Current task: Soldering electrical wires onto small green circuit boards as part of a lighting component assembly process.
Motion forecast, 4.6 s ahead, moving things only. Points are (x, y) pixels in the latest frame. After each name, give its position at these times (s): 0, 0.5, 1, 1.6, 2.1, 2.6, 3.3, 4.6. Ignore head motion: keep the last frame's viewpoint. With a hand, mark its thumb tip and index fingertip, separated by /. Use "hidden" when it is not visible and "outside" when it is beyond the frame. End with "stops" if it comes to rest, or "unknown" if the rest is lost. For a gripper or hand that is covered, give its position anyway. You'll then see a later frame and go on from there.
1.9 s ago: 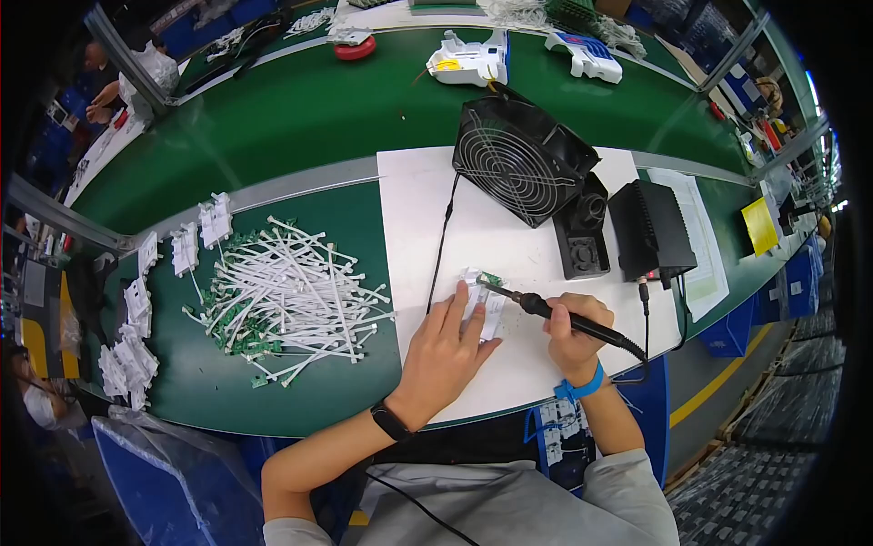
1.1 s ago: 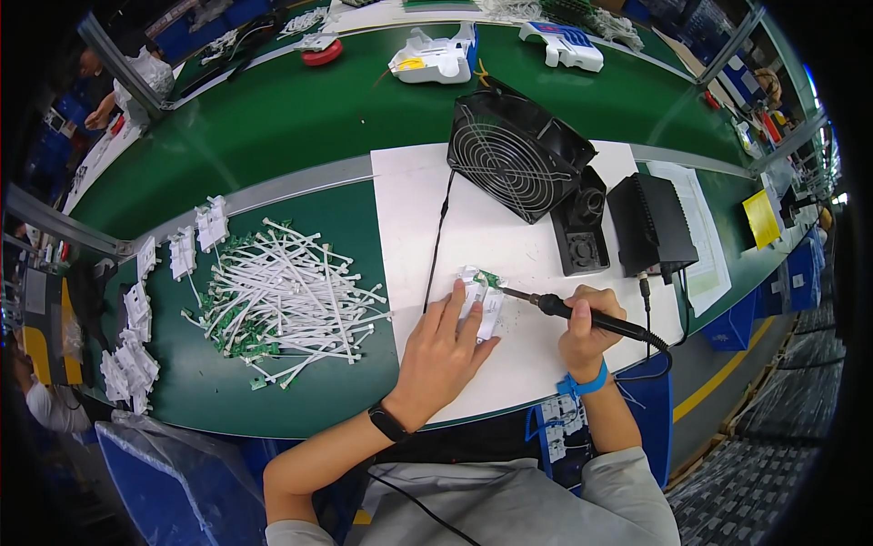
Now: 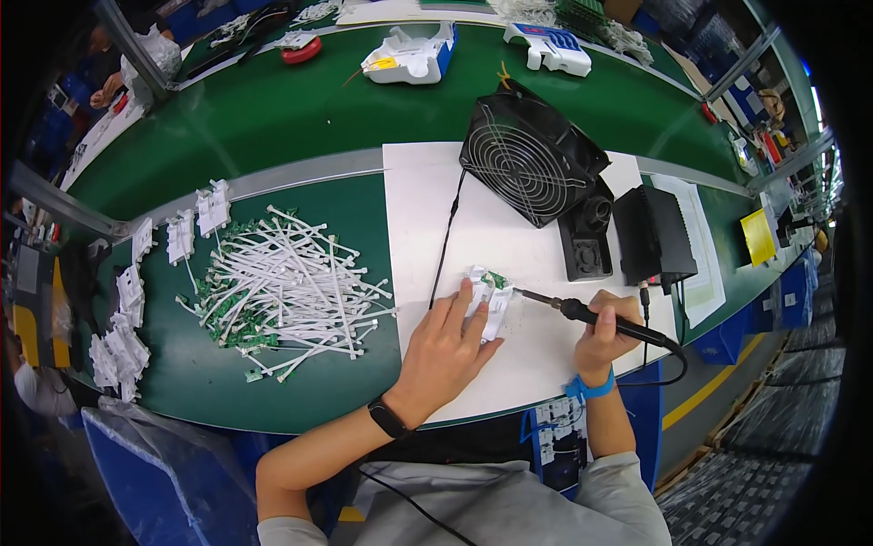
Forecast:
black soldering iron: (595, 317) (643, 228) (621, 214) (611, 213) stops
white plastic housing with circuit board: (488, 299) (487, 300) (489, 300) (147, 263) (158, 251) stops
white plastic housing: (142, 239) (142, 239) (142, 239) (142, 239) (143, 231) (151, 219) (124, 212) (370, 277)
green circuit board with white wire: (254, 375) (254, 375) (254, 375) (254, 375) (254, 375) (254, 375) (226, 391) (409, 263)
left hand: (492, 340)/(481, 307) (491, 342)/(478, 307) (493, 338)/(483, 300) (159, 265)/(136, 262) (157, 227)/(139, 223) (164, 228)/(144, 219) (136, 214)/(111, 211) (363, 248)/(373, 230)
right hand: (605, 304)/(597, 309) (641, 214)/(636, 218) (610, 213)/(621, 197) (587, 242)/(589, 240) (587, 254)/(589, 274) (299, 427)/(286, 410) (242, 389)/(224, 390) (413, 258)/(411, 257)

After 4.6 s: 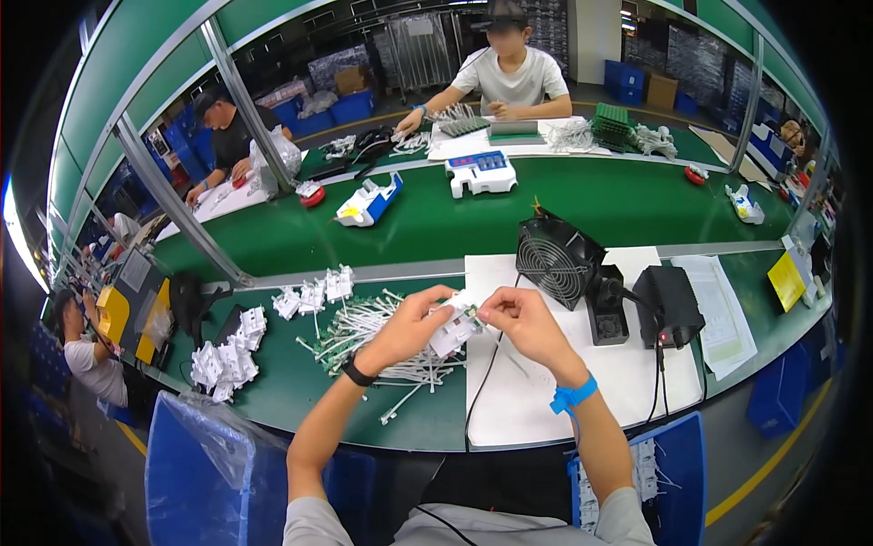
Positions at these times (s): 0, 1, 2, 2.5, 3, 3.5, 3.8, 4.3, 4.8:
black soldering iron: (628, 295) (628, 295) (635, 304) (639, 315) (641, 310) (647, 311) (659, 325) (620, 358) (609, 365)
white plastic housing: (454, 324) (476, 310) (524, 367) (528, 360) stops
green circuit board with white wire: (477, 317) (487, 305) (539, 364) stops
left hand: (452, 307)/(458, 300) (484, 310)/(482, 295) (528, 366)/(537, 345) (531, 358)/(532, 335) (533, 358)/(534, 339) (533, 359)/(535, 342) (531, 363)/(535, 341) (522, 382)/(534, 350) (517, 382)/(535, 364)
right hand: (480, 313)/(479, 315) (478, 347)/(475, 330) (618, 295)/(624, 291) (624, 300)/(627, 299) (630, 299)/(630, 297) (634, 299)/(636, 297) (655, 314)/(658, 314) (615, 349)/(618, 345) (605, 354)/(607, 352)

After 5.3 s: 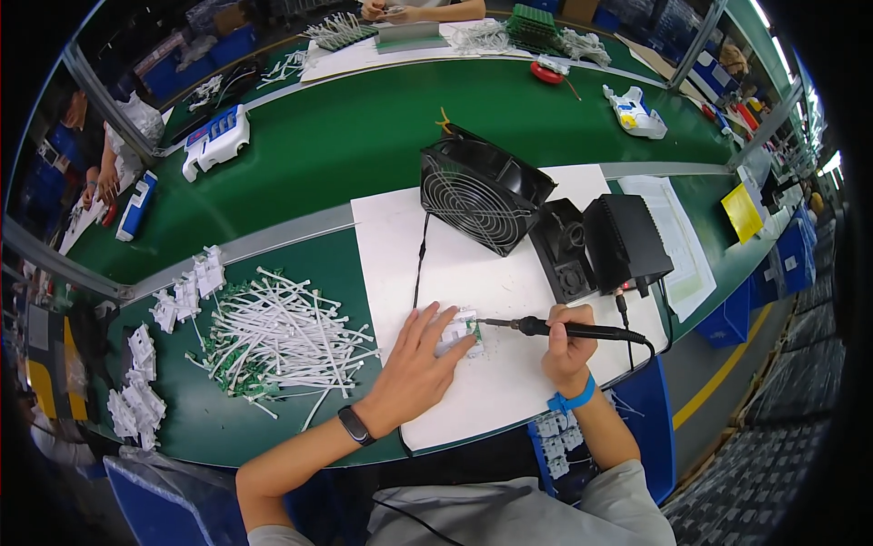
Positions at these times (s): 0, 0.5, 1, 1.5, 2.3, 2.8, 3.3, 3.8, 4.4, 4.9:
left hand: (448, 363)/(468, 338) (447, 363)/(467, 338) (447, 362)/(467, 339) (446, 361)/(468, 338) (445, 362)/(467, 327) (443, 362)/(466, 327) (426, 353)/(460, 327) (429, 353)/(461, 327) unknown

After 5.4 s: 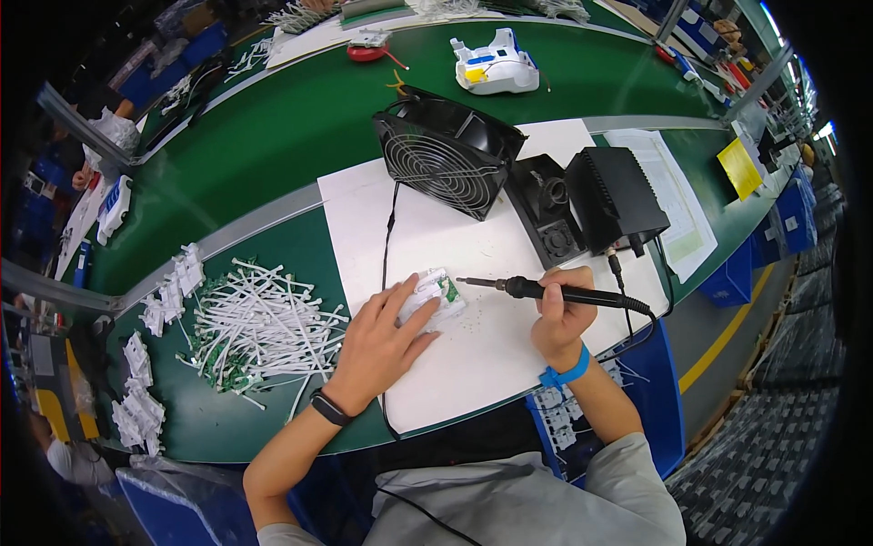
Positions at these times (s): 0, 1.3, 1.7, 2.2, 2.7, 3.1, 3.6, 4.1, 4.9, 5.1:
black soldering iron: (548, 291) (501, 299) (490, 306) (488, 305) (490, 308) (484, 303) (519, 298) (514, 308) (497, 320) (503, 322)
left hand: (425, 334)/(432, 301) (448, 341)/(428, 310) stops
right hand: (545, 282)/(546, 282) (502, 300)/(520, 291) (493, 306)/(514, 296) (492, 307)/(515, 296) (491, 310)/(515, 301) (492, 307)/(514, 298) (535, 290)/(543, 289) (528, 295)/(541, 298) (520, 307)/(533, 311) (535, 311)/(547, 312)

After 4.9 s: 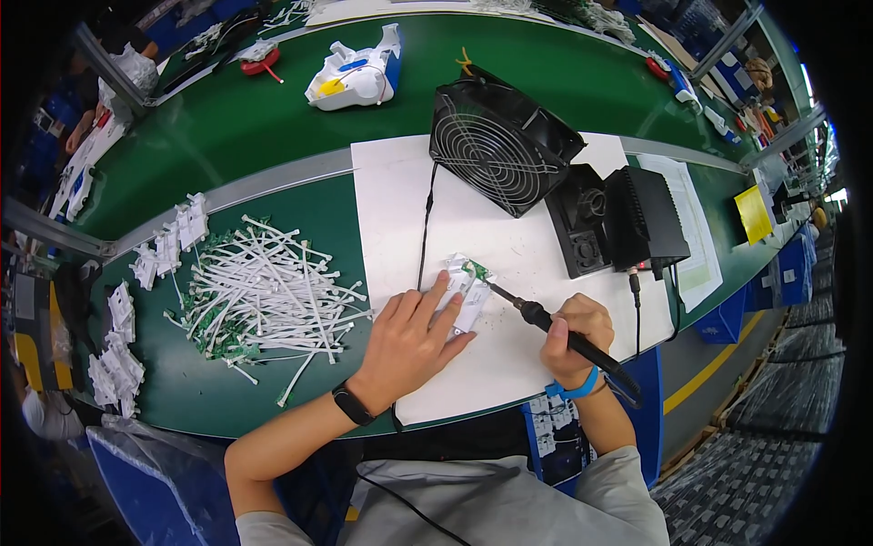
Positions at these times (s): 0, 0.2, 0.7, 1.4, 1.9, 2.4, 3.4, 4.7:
black soldering iron: (557, 328) (561, 329) (649, 238) (627, 212) (616, 207) (601, 200) (613, 208) (613, 208)
white plastic housing: (465, 289) (465, 290) (468, 292) (467, 288) (360, 238) (131, 319) (154, 318) (154, 318)
white plastic housing: (121, 303) (121, 303) (121, 303) (121, 303) (121, 303) (121, 303) (131, 299) (162, 283)
green circuit board with white wire: (477, 270) (476, 270) (479, 271) (479, 272) (366, 195) hidden hidden hidden
left hand: (461, 332)/(454, 300) (461, 332)/(454, 301) (462, 332)/(455, 299) (469, 332)/(457, 295) (371, 271)/(347, 233) (140, 317)/(131, 325) (145, 291)/(116, 298) (139, 281)/(170, 222)
right hand: (551, 313)/(563, 318) (566, 319)/(576, 322) (653, 229)/(650, 240) (616, 197)/(614, 195) (597, 206)/(629, 183) (586, 211)/(615, 182) (295, 416)/(296, 403) (179, 275)/(176, 262)

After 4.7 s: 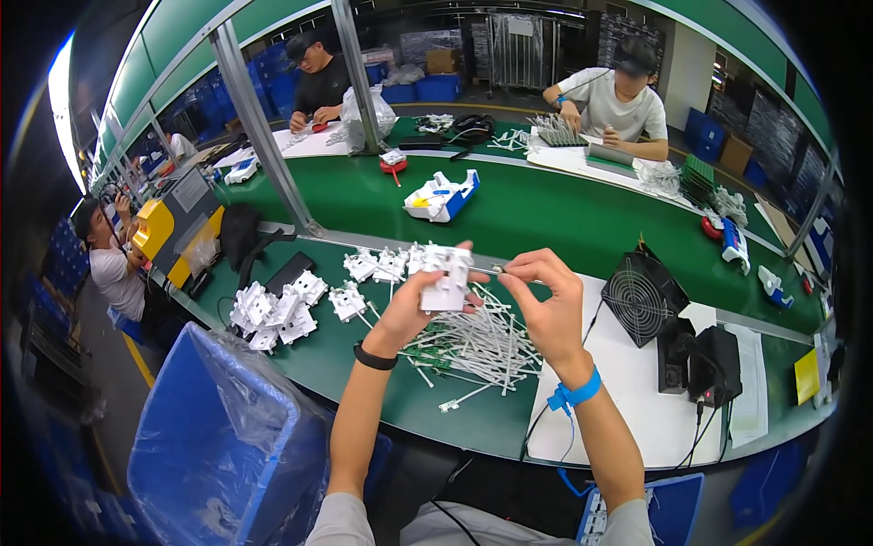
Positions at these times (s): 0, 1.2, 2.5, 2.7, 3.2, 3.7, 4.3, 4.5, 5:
black soldering iron: (698, 349) (698, 349) (698, 349) (698, 349) (702, 357) (683, 391) (660, 408) stops
white plastic housing: (445, 278) (520, 323) (621, 368) (604, 378) (608, 379) (611, 378) (599, 385) stops
green circuit board with white wire: (496, 270) (543, 325) (629, 362) (618, 368) (618, 380) (618, 370) (609, 386) stops
left hand: (436, 266)/(466, 249) (534, 326)/(518, 323) (626, 371)/(619, 367) (614, 374)/(613, 362) (611, 381)/(612, 358) (601, 391)/(612, 360) (580, 401)/(604, 390) stops
right hand: (507, 277)/(510, 270) (551, 334)/(550, 334) (597, 405)/(623, 367) (665, 387)/(685, 376) (695, 350)/(699, 346) (682, 384)/(685, 382) (659, 397)/(662, 397) stops

